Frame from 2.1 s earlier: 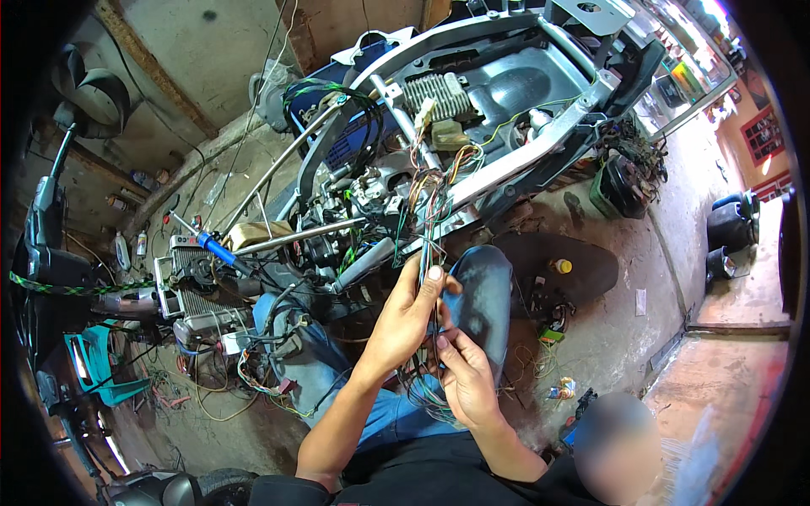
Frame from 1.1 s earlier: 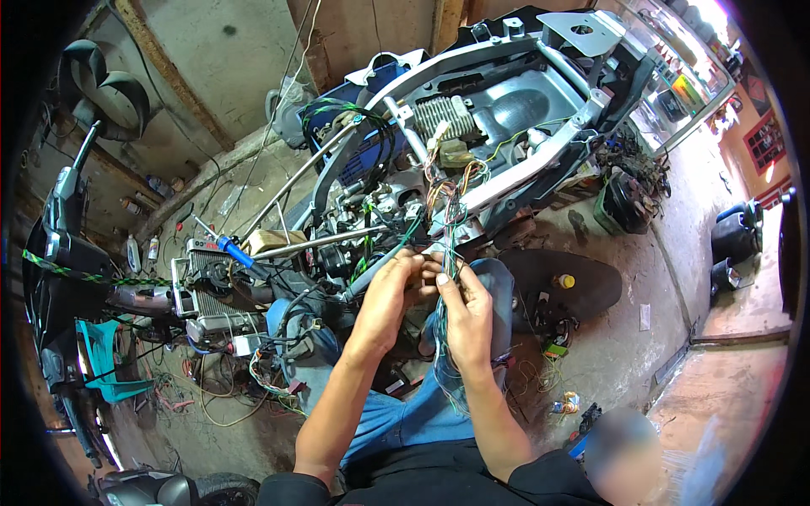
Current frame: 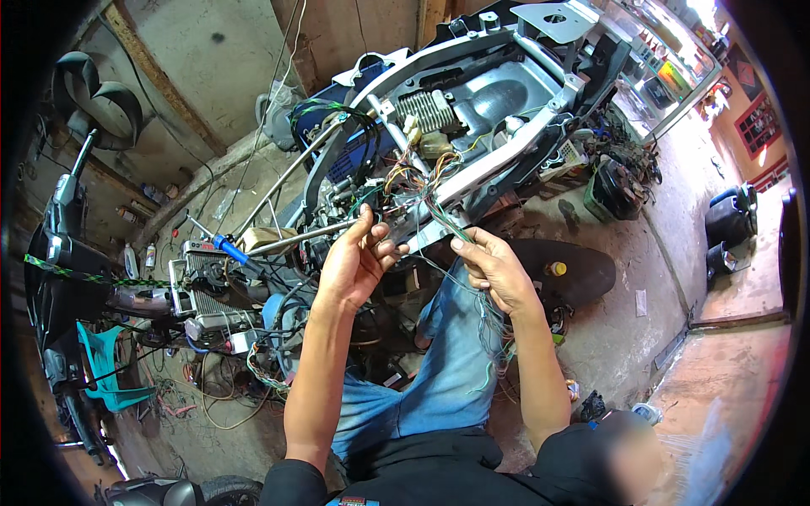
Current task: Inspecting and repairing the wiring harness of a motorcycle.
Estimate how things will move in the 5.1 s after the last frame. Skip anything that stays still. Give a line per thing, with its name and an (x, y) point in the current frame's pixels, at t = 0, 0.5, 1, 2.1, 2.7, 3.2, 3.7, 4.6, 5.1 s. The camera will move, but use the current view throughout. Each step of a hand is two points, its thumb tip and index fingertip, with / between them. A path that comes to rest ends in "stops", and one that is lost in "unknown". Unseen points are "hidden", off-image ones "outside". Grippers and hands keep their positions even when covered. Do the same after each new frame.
multicolored wiring harness: (471, 259) (456, 265) (475, 272) (446, 285) (452, 302) (504, 301) (512, 307) (524, 338) (463, 322)
left hand: (360, 207)/(370, 221) (363, 216)/(372, 221) (358, 211)/(356, 226) (366, 319)/(372, 284) (273, 324)/(283, 332) (246, 312)/(251, 322) (204, 295)/(202, 301) (241, 277)/(246, 279) (255, 335)/(266, 319)
right hand: (461, 239)/(454, 246) (427, 265)/(425, 274) (469, 248)/(456, 257) (429, 292)/(425, 295) (370, 365)/(363, 336) (568, 302)/(577, 315) (592, 299)/(589, 311) (756, 267)/(754, 244) (661, 221)/(643, 214)

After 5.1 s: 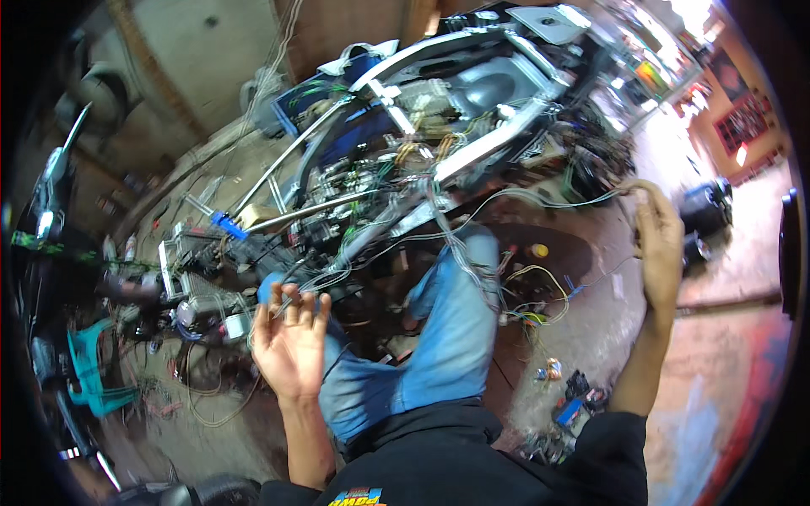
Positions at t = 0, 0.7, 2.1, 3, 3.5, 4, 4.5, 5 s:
multicolored wiring harness: (478, 276) (493, 268) (504, 267) (491, 274) (484, 277) (471, 279) (467, 278) (469, 264)
left hand: (261, 309)/(275, 290) (215, 321)/(228, 334) (344, 303)/(333, 247) (131, 213)/(136, 241) (77, 257)/(85, 243) (61, 280)/(66, 308) (50, 303)/(57, 310) (101, 299)/(105, 265)
right hand: (639, 194)/(623, 189) (631, 210)/(624, 215) (530, 248)/(503, 250) (513, 297)/(522, 301) (510, 303)/(512, 290) (500, 309)/(487, 307) (483, 316)/(475, 314) (471, 317)/(464, 310)

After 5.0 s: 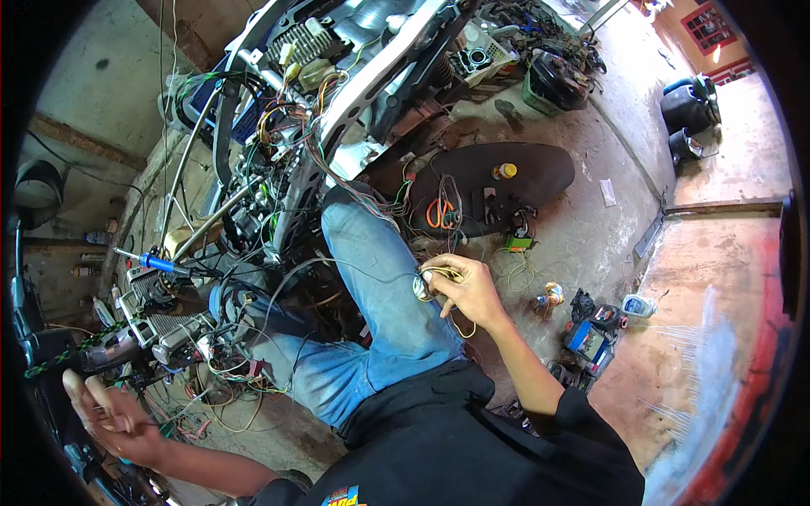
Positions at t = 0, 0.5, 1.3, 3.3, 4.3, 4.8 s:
multicolored wiring harness: (399, 228) (399, 226) (401, 230) (431, 252) (404, 234) (340, 277)
left hand: (78, 394)/(72, 360) (393, 292)/(385, 281) (361, 279)/(376, 260) (406, 307)/(410, 272) (255, 284)/(285, 265) (202, 312)/(217, 299)
right hand: (430, 278)/(423, 270) (424, 279)/(416, 268) (401, 331)/(385, 310) unknown

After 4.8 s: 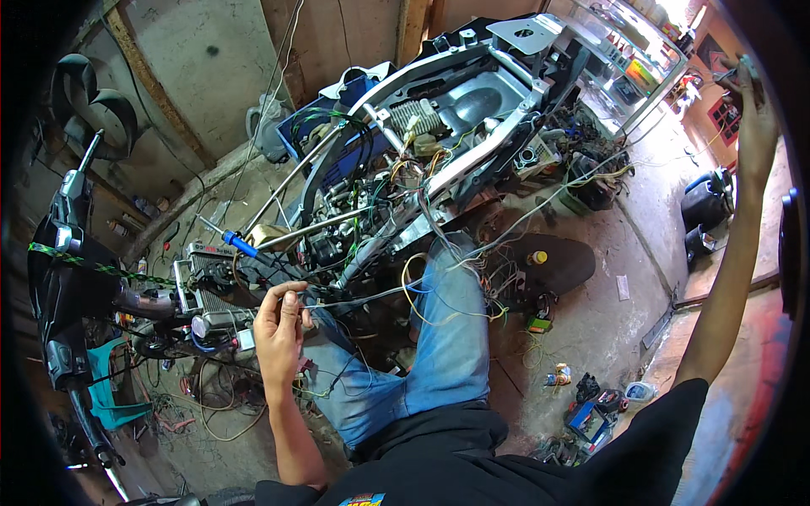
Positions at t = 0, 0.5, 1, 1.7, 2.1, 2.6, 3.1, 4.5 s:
multicolored wiring harness: (468, 259) (479, 259) (359, 284) (409, 242) (497, 267) (514, 270) (522, 321) (522, 254)
left hand: (289, 294)/(304, 289) (319, 321)/(324, 315) (260, 267)/(285, 235) (129, 306)/(132, 288) (79, 372)/(72, 346) (61, 339)/(58, 316) (66, 356)/(62, 334) (110, 358)/(98, 318)

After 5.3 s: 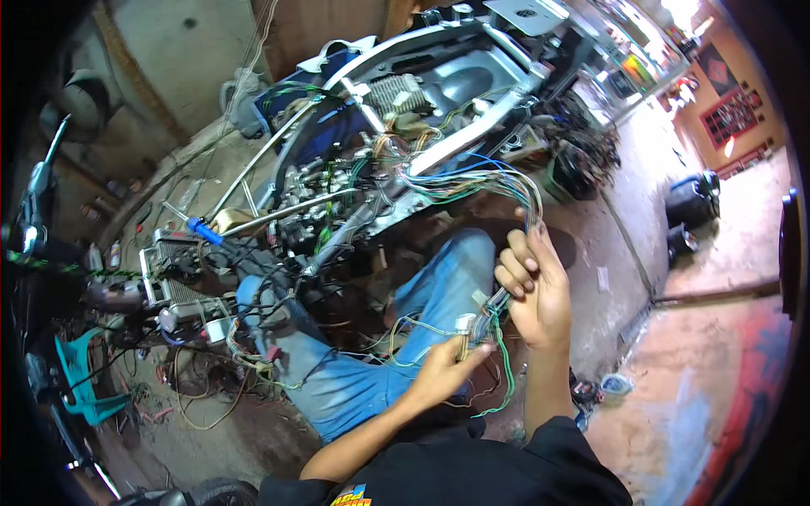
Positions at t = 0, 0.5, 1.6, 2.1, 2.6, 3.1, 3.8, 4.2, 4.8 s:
multicolored wiring harness: (513, 272) (519, 267) (522, 227) (558, 193) (562, 168) (547, 190) (518, 238) (472, 282) (439, 305)
left hand: (486, 351)/(479, 352) (428, 321)/(436, 314) (433, 310)/(436, 311) (440, 299)/(421, 271) (395, 403)/(385, 413) (217, 439)/(226, 444) (147, 433)/(166, 445) (142, 420)/(160, 440) (148, 475)/(158, 483)
right hand: (540, 234)/(521, 217) (541, 232)/(523, 216) (554, 192)/(523, 218) (543, 139)/(552, 122) (577, 90)/(583, 87) (581, 116)/(584, 136) (564, 149)/(561, 170) (542, 188)/(546, 194) (532, 212)/(525, 226)

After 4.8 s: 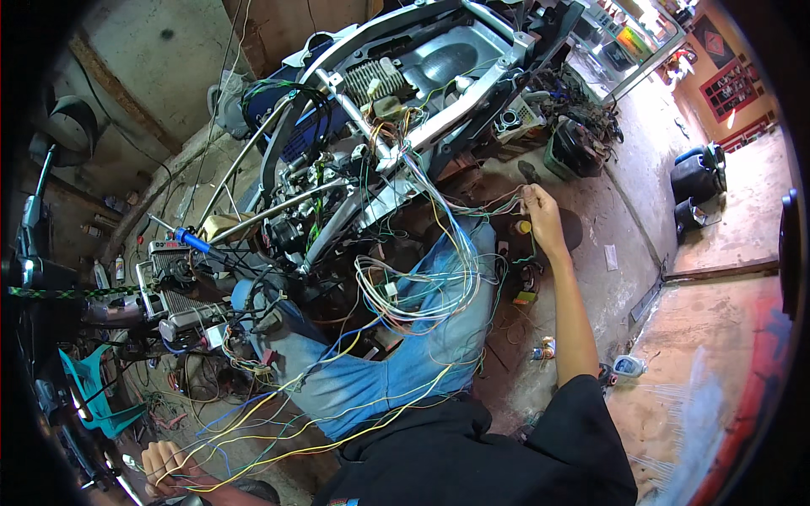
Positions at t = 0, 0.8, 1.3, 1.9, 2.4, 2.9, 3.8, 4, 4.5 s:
multicolored wiring harness: (424, 297) (372, 307) (385, 276) (443, 299) (401, 308) (399, 313) (488, 224) (489, 208) (459, 215)
left hand: (155, 485)/(167, 492) (162, 501)/(175, 504) (168, 500)/(183, 504) (155, 485)/(166, 491) (150, 496)/(159, 500) outside (145, 459)/(161, 468) (143, 454)/(161, 465) (145, 459)/(164, 472)
right hand: (526, 187)/(521, 203) (379, 339)/(368, 288) (493, 164)/(435, 164) (563, 179)/(552, 169) (471, 252)/(463, 221) (398, 374)/(339, 344) (612, 91)/(601, 104) (593, 95)/(587, 99) (562, 112)/(560, 111)

